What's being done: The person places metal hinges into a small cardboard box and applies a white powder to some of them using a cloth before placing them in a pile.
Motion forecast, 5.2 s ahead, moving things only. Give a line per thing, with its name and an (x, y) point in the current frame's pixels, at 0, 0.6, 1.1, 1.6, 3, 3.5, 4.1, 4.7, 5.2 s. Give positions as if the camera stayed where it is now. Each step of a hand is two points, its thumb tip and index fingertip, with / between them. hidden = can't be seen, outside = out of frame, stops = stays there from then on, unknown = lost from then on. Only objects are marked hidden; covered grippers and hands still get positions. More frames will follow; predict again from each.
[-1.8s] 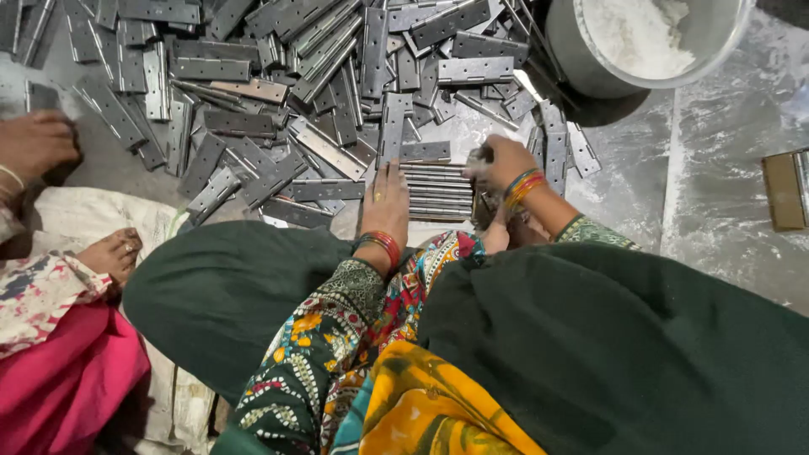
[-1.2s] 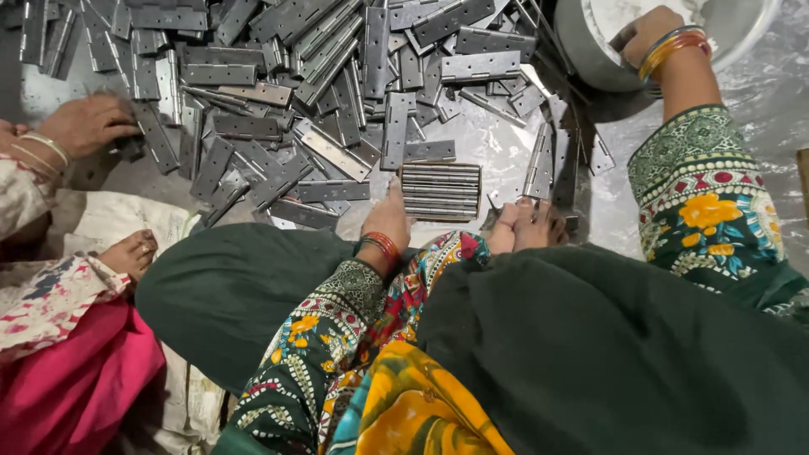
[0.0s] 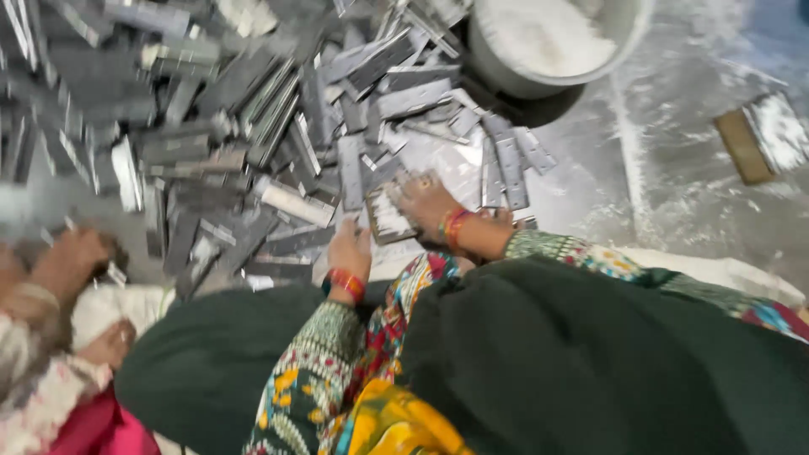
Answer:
small cardboard box: (394, 210) (563, 167) outside (773, 146) (773, 146) hidden hidden hidden hidden
small cardboard box: hidden hidden hidden hidden (799, 244) (314, 207) (299, 221) (368, 232) (371, 236)
steel hinge: (351, 172) (351, 172) (351, 172) (351, 172) (351, 172) (350, 177) (348, 184) (369, 247) hidden
steel hinge: (383, 173) (383, 173) (383, 173) (383, 173) (383, 173) (383, 173) (383, 173) (383, 173) (353, 196)
left hand: (366, 229)/(357, 226) (387, 234)/(377, 222) (377, 235)/(365, 223) (373, 238)/(366, 229) (386, 233)/(380, 221) (334, 253)/(321, 242) (308, 260)/(300, 248) (360, 264)/(364, 262) (362, 263)/(367, 260)
right hand: (412, 215)/(389, 181) (574, 196)/(615, 141) (503, 230)/(511, 210) (502, 225)/(507, 201) (476, 238)/(483, 208) (340, 204)/(337, 143) (363, 200)/(375, 174) (385, 246)/(380, 241) (362, 210)/(361, 210)

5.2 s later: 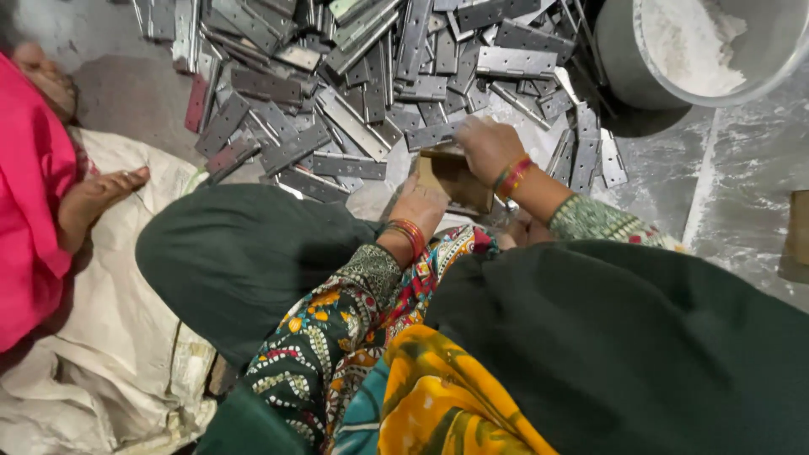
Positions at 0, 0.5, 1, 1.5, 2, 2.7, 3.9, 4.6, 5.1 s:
steel hinge: (437, 134) (464, 138) hidden hidden hidden hidden hidden hidden hidden
steel hinge: (516, 63) (516, 63) (516, 63) (505, 65) (473, 141) hidden hidden hidden hidden
steel hinge: (535, 40) (535, 40) (535, 40) (535, 40) (535, 40) (535, 40) (520, 104) hidden hidden
left hand: (436, 204)/(440, 203) (437, 207)/(442, 204) (437, 201)/(438, 200) (438, 199)/(441, 195) (439, 198)/(443, 193) (437, 201)/(444, 183) (443, 195)/(447, 189) (443, 194)/(449, 179) (442, 199)/(446, 175)
right hand: (464, 150)/(462, 150) (498, 140)/(501, 137) (455, 184)/(454, 178) (529, 71)/(528, 66) (494, 154)/(498, 148) (497, 99)/(497, 99) (528, 114)/(533, 108) (551, 152)/(554, 148) (573, 179)/(601, 180)

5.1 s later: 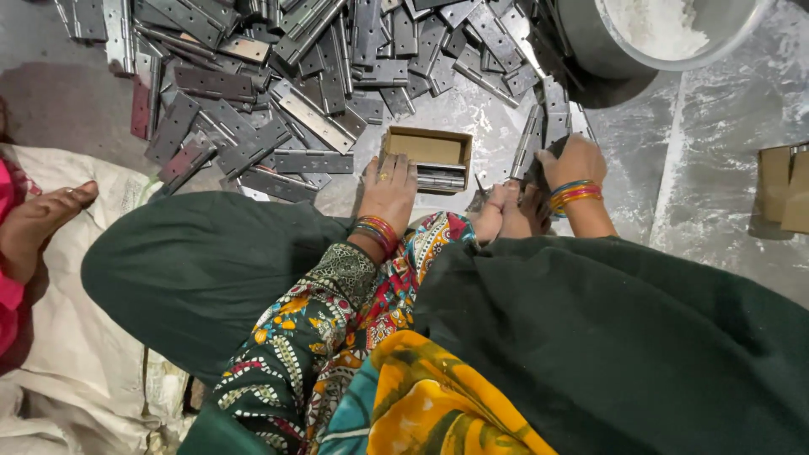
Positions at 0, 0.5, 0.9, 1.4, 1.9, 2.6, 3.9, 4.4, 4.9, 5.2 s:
steel hinge: (557, 126) (488, 136) (417, 166) hidden hidden hidden hidden hidden hidden hidden
steel hinge: (582, 124) (582, 124) (582, 124) (582, 124) (576, 116) (569, 106) hidden hidden hidden hidden
steel hinge: (555, 96) (555, 96) (555, 96) (562, 95) (514, 113) hidden hidden hidden hidden hidden
steel hinge: (527, 143) (527, 143) (527, 143) (527, 143) (527, 143) (527, 143) (530, 138) (486, 113) hidden hidden
steel hinge: hidden hidden hidden hidden hidden hidden (532, 46) (532, 46) (532, 46) (525, 16)
left hand: (408, 188)/(410, 161) (400, 185)/(410, 159) (407, 191)/(384, 133) (406, 192)/(405, 161) (405, 181)/(414, 161) (404, 182)/(414, 153) stops
right hand: (539, 153)/(567, 153) (487, 145)/(502, 133) (443, 172)/(437, 168) (526, 120)/(533, 116) (525, 128)/(542, 124) (569, 120)/(583, 120) (514, 148)/(547, 142) (489, 124)/(502, 119) (462, 120)/(456, 120) (507, 49)/(509, 14)

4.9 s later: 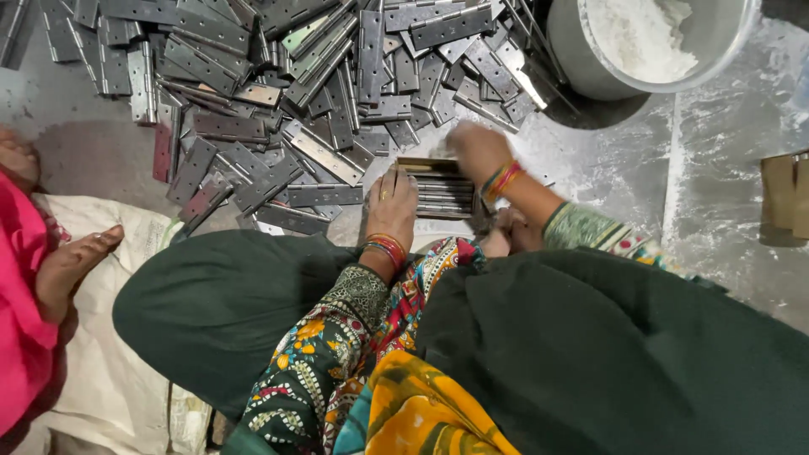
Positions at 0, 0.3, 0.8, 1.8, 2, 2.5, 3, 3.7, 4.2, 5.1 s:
steel hinge: (521, 75) (511, 49) (492, 78) hidden hidden hidden hidden hidden hidden hidden
steel hinge: hidden hidden (531, 102) (531, 102) (522, 101) (455, 155) (440, 163) hidden hidden hidden
left hand: (409, 203)/(410, 179) (406, 204)/(412, 181) (406, 201)/(411, 176) (411, 205)/(413, 176) (407, 202)/(410, 177) (414, 217)/(402, 174) (403, 200)/(402, 169) (415, 205)/(396, 163) (412, 205)/(390, 169) (389, 192)/(388, 170)
right hand: (460, 148)/(454, 148) (497, 80)/(496, 48) (491, 127)/(488, 108) (501, 129)/(498, 125) (543, 126)/(555, 115) (475, 170)/(480, 160) (469, 174)/(492, 161) (631, 70)/(624, 53) (624, 53)/(629, 35) (466, 177)/(463, 159)

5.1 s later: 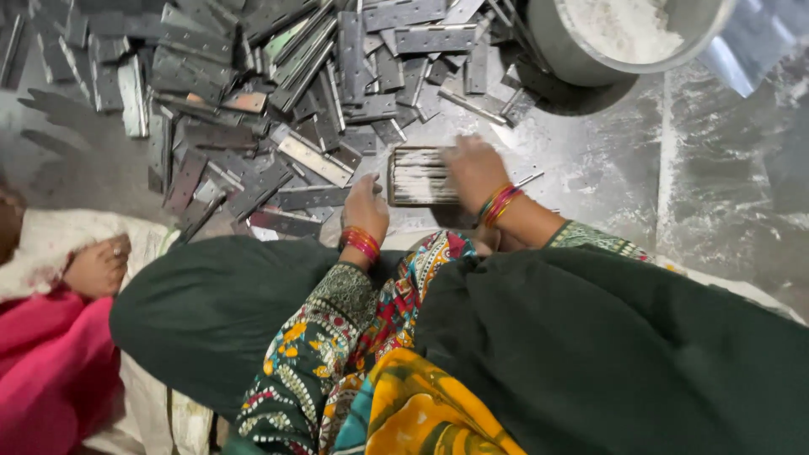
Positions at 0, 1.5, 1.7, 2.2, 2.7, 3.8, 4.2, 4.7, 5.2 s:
small cardboard box: (425, 176) (799, 179) (799, 179) (799, 179) (799, 179) (799, 179) (799, 179) hidden hidden
small cardboard box: hidden hidden hidden (599, 121) (433, 158) (419, 182) (419, 187) (416, 189) (384, 184)
left hand: (377, 197)/(376, 175) (374, 200)/(374, 186) (372, 201)/(371, 187) (379, 202)/(378, 187) (401, 203)/(405, 177) (400, 214)/(406, 213) (402, 213)/(406, 201) (397, 217)/(395, 214) (400, 227)/(400, 220)
right hand: (452, 179)/(449, 161) (500, 217)/(513, 190) (489, 222)/(498, 194) (561, 175)/(559, 164) (548, 113)/(554, 98) (435, 192)/(432, 188) (436, 200)/(433, 198) (529, 95)/(523, 90) (391, 170)/(407, 159)

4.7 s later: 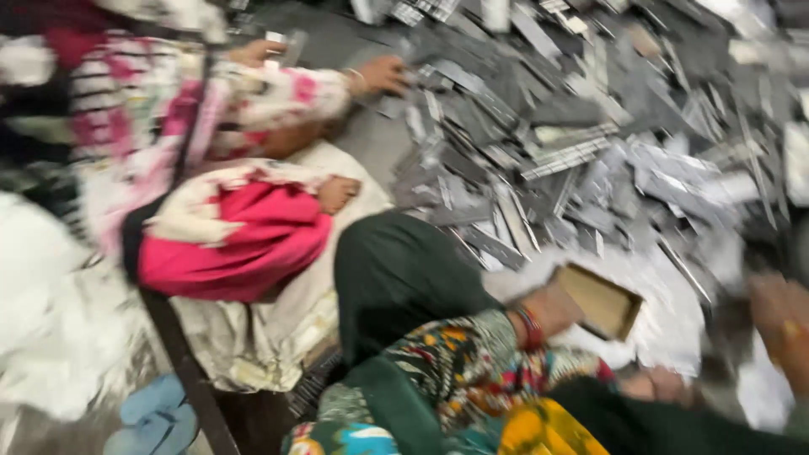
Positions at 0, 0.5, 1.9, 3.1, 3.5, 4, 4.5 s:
small cardboard box: (597, 301) (570, 277) (582, 283) (576, 274) (573, 281) (558, 262) (564, 272)
left hand: (562, 310)/(560, 307) (559, 319)/(561, 314) (542, 284)/(554, 286) (548, 282)/(553, 281) (545, 285)/(555, 277) (543, 272)/(545, 266) (541, 279)/(551, 272)
right hand: (771, 301)/(765, 293) (586, 271)/(604, 273) (674, 261)/(680, 256) (591, 263)/(598, 263) (523, 159)/(524, 152) (518, 163)/(518, 149) (606, 222)/(601, 206)

